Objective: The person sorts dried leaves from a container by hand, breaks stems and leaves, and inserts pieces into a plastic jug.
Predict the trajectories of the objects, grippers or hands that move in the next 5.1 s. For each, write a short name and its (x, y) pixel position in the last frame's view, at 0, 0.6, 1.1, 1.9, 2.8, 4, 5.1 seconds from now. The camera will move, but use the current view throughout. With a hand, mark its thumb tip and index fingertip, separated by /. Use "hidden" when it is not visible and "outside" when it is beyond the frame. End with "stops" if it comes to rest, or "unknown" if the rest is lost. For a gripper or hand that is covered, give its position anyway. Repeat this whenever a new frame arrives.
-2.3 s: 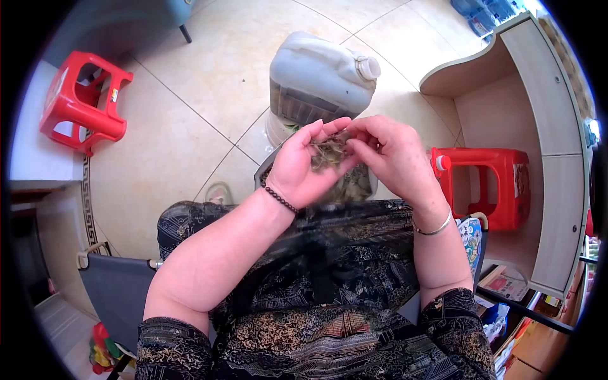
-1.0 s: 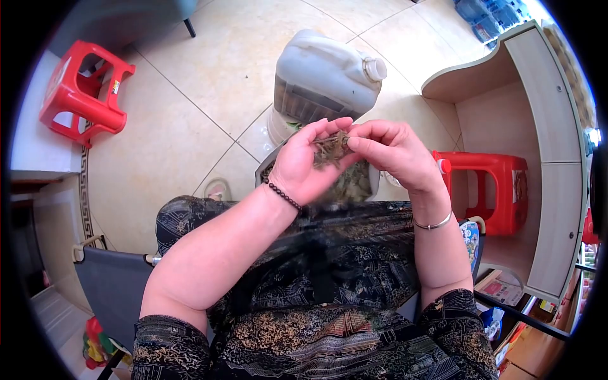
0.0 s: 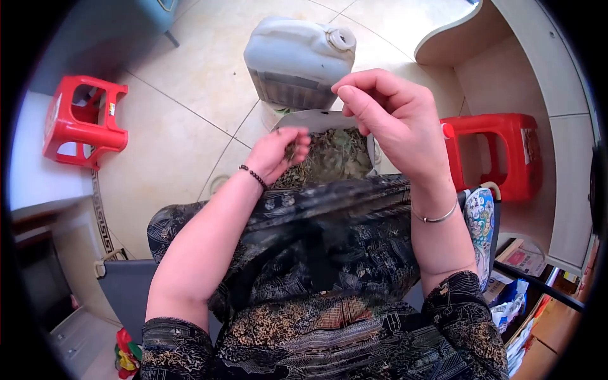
left hand: (294, 129)/(305, 132) (328, 143)/(323, 150) (319, 152)/(320, 153) (314, 157)/(318, 153) (315, 120)/(319, 123) (317, 148)/(321, 150) (307, 137)/(318, 147)
right hand: (345, 96)/(341, 93) (423, 58)/(397, 55) (414, 56)/(391, 55) (322, 154)/(318, 143) (347, 39)/(351, 32) (351, 67)/(340, 74) (335, 121)/(334, 118)

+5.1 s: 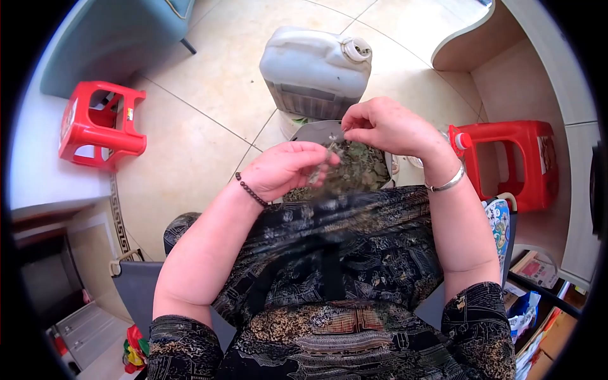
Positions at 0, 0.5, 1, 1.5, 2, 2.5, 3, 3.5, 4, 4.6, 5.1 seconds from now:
dried leafy sprig: (330, 152) (322, 148) (311, 137) (299, 128) (294, 128) (303, 123) (317, 119) (319, 125) (379, 50) (361, 48) (361, 47)
left hand: (325, 151)/(336, 161) (316, 148)/(324, 150) (306, 128)/(316, 125) (291, 120)/(296, 115) unknown
right hand: (353, 135)/(352, 131) (341, 125)/(347, 125) (323, 129)/(329, 127) (312, 138)/(318, 134) (313, 139)/(310, 125) (320, 126)/(317, 117) (334, 111)/(331, 108) (332, 112)/(330, 112) (398, 44)/(396, 46) (370, 46)/(364, 43) (395, 49)/(375, 18)

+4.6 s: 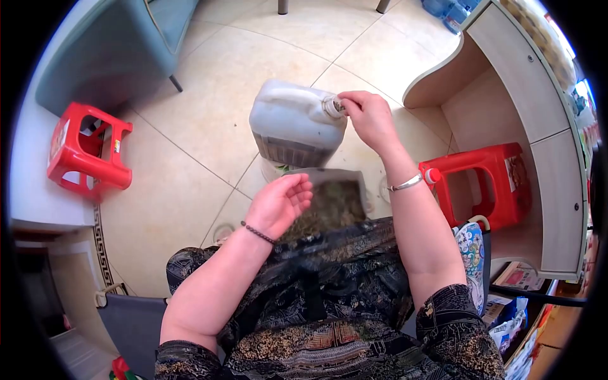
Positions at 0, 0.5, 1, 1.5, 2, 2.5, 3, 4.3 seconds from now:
left hand: (295, 176)/(305, 178) (294, 178)/(303, 179) (295, 178)/(304, 179) (304, 192)/(303, 193) (318, 199)/(310, 203) (316, 189)/(318, 190) (302, 178)/(307, 169) (319, 201)/(318, 186)
right hand: (346, 102)/(340, 99) (367, 105)/(352, 77) (349, 118)/(335, 87) (345, 147)/(340, 133) (354, 155)/(352, 150) (350, 158)/(350, 152) (328, 178)/(327, 178) (320, 197)/(320, 194)

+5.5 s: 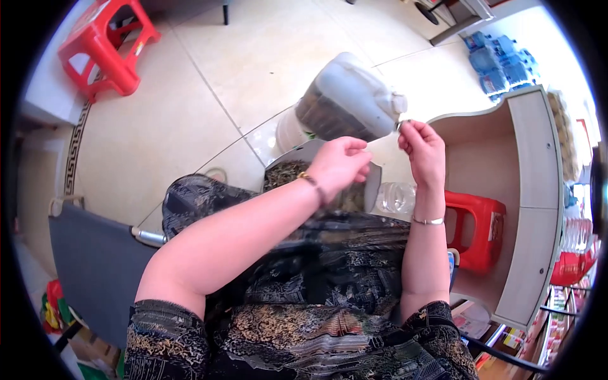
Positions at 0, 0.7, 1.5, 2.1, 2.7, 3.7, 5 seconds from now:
curled gray-green dried sprig: hidden hidden hidden hidden (335, 174) (334, 173) (338, 154)
left hand: (371, 154)/(366, 147) (346, 162)/(346, 158) (317, 204)/(317, 203) (288, 180)/(288, 177) (330, 180)/(331, 179) (334, 181)/(336, 170) (325, 154)/(331, 154)
right hand: (406, 125)/(403, 123) (414, 113)/(415, 103) (430, 276)/(445, 281) (333, 276)/(326, 260) (347, 177)/(349, 172) (345, 165)/(343, 168) (352, 154)/(350, 153)

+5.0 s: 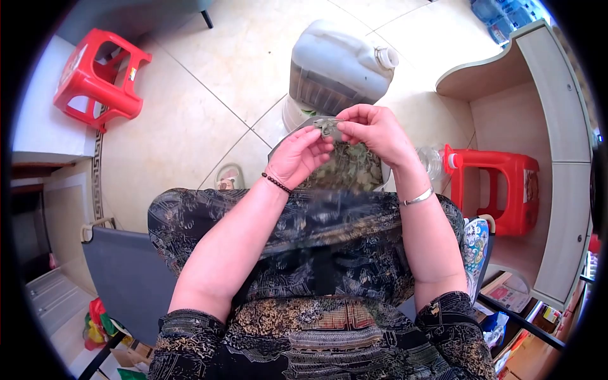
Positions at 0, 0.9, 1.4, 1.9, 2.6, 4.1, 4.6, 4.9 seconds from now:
curled gray-green dried sprig: (327, 127) (327, 129) (335, 117) (406, 58) hidden hidden hidden hidden
left hand: (313, 130)/(321, 128) (333, 142)/(337, 134) (337, 167)/(333, 161) (331, 179)/(326, 171) (330, 175)/(326, 170) (293, 178)/(291, 170) (296, 157)/(296, 147) (300, 168)/(300, 165)
right hand: (341, 124)/(340, 123) (342, 118)/(341, 123) (353, 108)/(350, 113) (421, 58)/(416, 60) (408, 58)/(406, 53) (369, 88)/(370, 74) (389, 86)/(386, 73) (392, 85)/(390, 74)

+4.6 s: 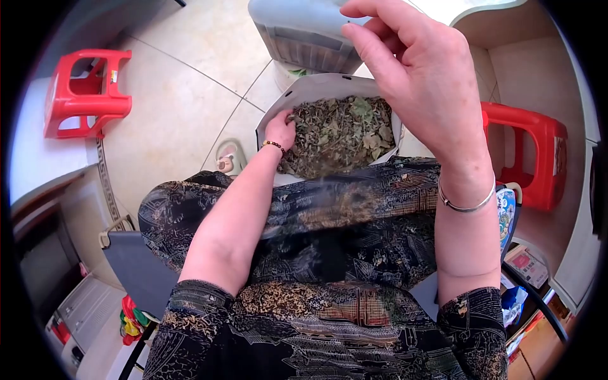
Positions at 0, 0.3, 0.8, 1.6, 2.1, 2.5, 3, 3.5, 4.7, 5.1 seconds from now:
left hand: (293, 123)/(293, 112) (300, 135)/(299, 131) (354, 134)/(350, 124) (319, 126)/(323, 121) (312, 119)/(321, 123) (338, 159)/(339, 135) (320, 138)/(320, 122) (306, 115)/(303, 105) (316, 140)/(317, 112) (384, 143)/(392, 119)
right hand: (367, 27)/(360, 8) (371, 26)/(367, 8) (391, 21)/(385, 9) (369, 28)/(370, 22) (360, 45)/(359, 39) (345, 53)/(349, 45) (351, 53)/(355, 50) (350, 52)/(352, 49) (357, 44)/(359, 38) (367, 41)/(374, 41)

